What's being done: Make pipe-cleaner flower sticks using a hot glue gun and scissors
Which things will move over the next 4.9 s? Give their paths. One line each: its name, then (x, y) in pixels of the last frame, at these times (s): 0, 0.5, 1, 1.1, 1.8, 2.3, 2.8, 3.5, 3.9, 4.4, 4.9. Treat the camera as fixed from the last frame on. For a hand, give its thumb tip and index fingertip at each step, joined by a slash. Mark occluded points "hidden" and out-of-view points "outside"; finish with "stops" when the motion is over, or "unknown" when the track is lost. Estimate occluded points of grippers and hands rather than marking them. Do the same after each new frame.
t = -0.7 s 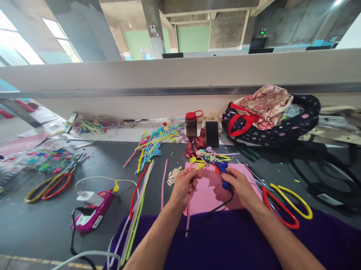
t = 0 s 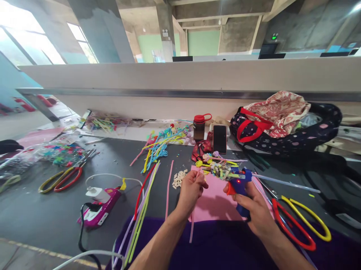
blue hot glue gun: (237, 180) (238, 186) (229, 190) (229, 190) (229, 190) (229, 189) (230, 188) (230, 188) (229, 188) (223, 195) (218, 197)
left hand: (204, 174)/(201, 180) (203, 174)/(201, 180) (202, 177)/(203, 181) (202, 177)/(204, 181) (204, 177)/(204, 182) (204, 177)/(205, 183) (204, 178)/(205, 184) (204, 178)/(205, 184) (205, 178)/(206, 185) (201, 174)/(199, 181) (215, 184)/(212, 188)
right hand: (234, 195)/(232, 181) (233, 199)/(232, 177) (226, 202)/(217, 196) (225, 202)/(216, 196) (226, 200)/(220, 197) (226, 200)/(221, 198) (227, 198)/(223, 202) (227, 198)/(223, 199) (227, 199)/(223, 201) (226, 206)/(224, 185) (220, 182)/(220, 189)

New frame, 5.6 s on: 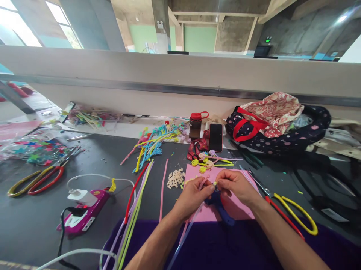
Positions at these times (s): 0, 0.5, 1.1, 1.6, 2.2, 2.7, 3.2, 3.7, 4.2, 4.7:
pink pipe cleaner: (187, 222) (196, 215) (194, 216) (194, 217) (193, 217) (192, 217) (185, 220) stops
right hand: (216, 182)/(218, 186) (219, 183)/(222, 187) (215, 181)/(218, 186) (215, 184)/(218, 188) (213, 183)/(218, 187) (213, 181)/(215, 185) (216, 181)/(209, 170) (213, 180)/(209, 182) (213, 182)/(208, 181) (211, 183)/(205, 174)

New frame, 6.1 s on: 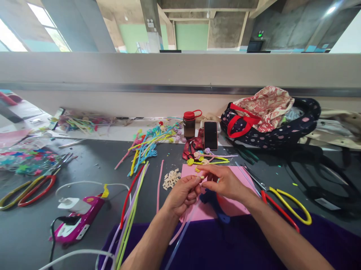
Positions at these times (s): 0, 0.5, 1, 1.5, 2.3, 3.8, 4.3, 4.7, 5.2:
blue hot glue gun: (209, 197) (209, 197) (209, 197) (209, 197) (209, 197) (247, 184) (240, 187) (237, 183) (241, 184)
pink pipe cleaner: (186, 217) (187, 218) (188, 217) (187, 217) (186, 217) (178, 210) (183, 222) (184, 239) (184, 232)
left hand: (201, 178)/(199, 186) (201, 180)/(199, 186) (206, 184)/(201, 188) (202, 179)/(201, 182) (203, 183)/(205, 190) (189, 173)/(187, 176) (208, 184)/(204, 186) (220, 194)/(219, 198) (211, 187)/(208, 187)
right hand: (204, 183)/(196, 169) (204, 181)/(198, 180) (206, 182)/(203, 184) (207, 178)/(199, 172) (204, 186)/(199, 182) (250, 188)/(230, 184) (233, 197)/(227, 188) (223, 190)/(222, 186) (225, 190)/(225, 186)

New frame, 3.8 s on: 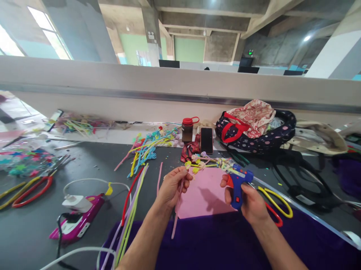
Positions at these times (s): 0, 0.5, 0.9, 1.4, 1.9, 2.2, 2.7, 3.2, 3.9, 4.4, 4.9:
blue hot glue gun: (237, 178) (232, 183) (229, 180) (233, 181) (226, 190) (227, 191) (227, 191) (228, 191) (229, 190) stops
pink pipe cleaner: (179, 203) (183, 215) (185, 228) (184, 223) (190, 207) stops
left hand: (188, 170)/(187, 174) (205, 181)/(202, 183) (216, 190)/(214, 193) (207, 184)/(205, 184) (200, 176)/(197, 179) (202, 179)/(200, 181) stops
right hand: (240, 183)/(224, 180) (227, 191)/(222, 184) (218, 186)/(217, 183) (220, 186)/(220, 183) (224, 199)/(217, 202) (223, 199)/(217, 203) (224, 199)/(218, 204) (225, 199)/(222, 213) (226, 198)/(225, 214) (231, 191)/(223, 202) (229, 194)/(223, 205)

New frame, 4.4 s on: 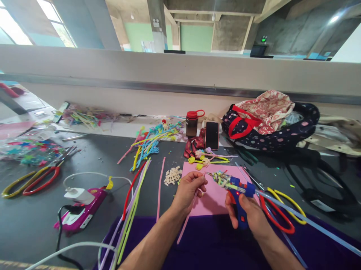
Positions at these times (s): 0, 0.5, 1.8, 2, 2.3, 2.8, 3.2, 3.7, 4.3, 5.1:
blue hot glue gun: (237, 188) (236, 190) (235, 191) (236, 190) (235, 190) (219, 198) (217, 196) (214, 197) stops
pink pipe cleaner: (191, 209) (191, 209) (191, 208) (191, 209) (191, 208) (186, 204) (182, 199) (181, 201) (182, 205) (184, 206)
left hand: (206, 177)/(203, 179) (206, 178)/(203, 179) (206, 178)/(203, 179) (206, 178)/(203, 179) (206, 178)/(203, 179) (198, 171)/(195, 173) (192, 168)/(191, 171) (192, 169)/(191, 171) (196, 171)/(194, 174) (201, 174)/(197, 175)
right hand: (238, 193)/(228, 205) (235, 197)/(228, 207) (233, 199)/(229, 212) (233, 199)/(231, 214) (233, 200)/(228, 210) (225, 209)/(227, 204) (224, 209)/(229, 201) (204, 192)/(202, 192) (209, 183)/(207, 185) (201, 179)/(204, 177)

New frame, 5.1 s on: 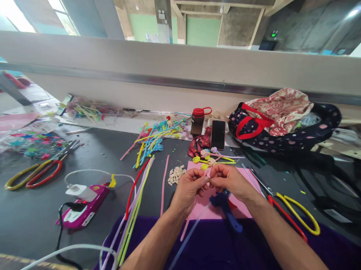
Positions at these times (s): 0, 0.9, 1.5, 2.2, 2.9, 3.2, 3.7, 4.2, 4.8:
pink pipe cleaner: (191, 210) (186, 217) (185, 219) (185, 218) (185, 218) (185, 218) (189, 217) (194, 215) (194, 216)
left hand: (210, 176)/(205, 177) (211, 182)/(207, 184) (211, 186)/(209, 186) (214, 181)/(210, 185) (214, 181)/(209, 187) (214, 181)/(210, 187) (213, 182)/(209, 186) (207, 182)/(206, 185) (208, 181)/(206, 185)
right hand: (209, 181)/(212, 179) (216, 178)/(215, 181) (217, 179)/(214, 181) (216, 179)/(214, 180) (216, 180)/(213, 182) (217, 181)/(215, 184) (217, 181)/(214, 184) (218, 178)/(211, 176) (216, 181)/(211, 179)

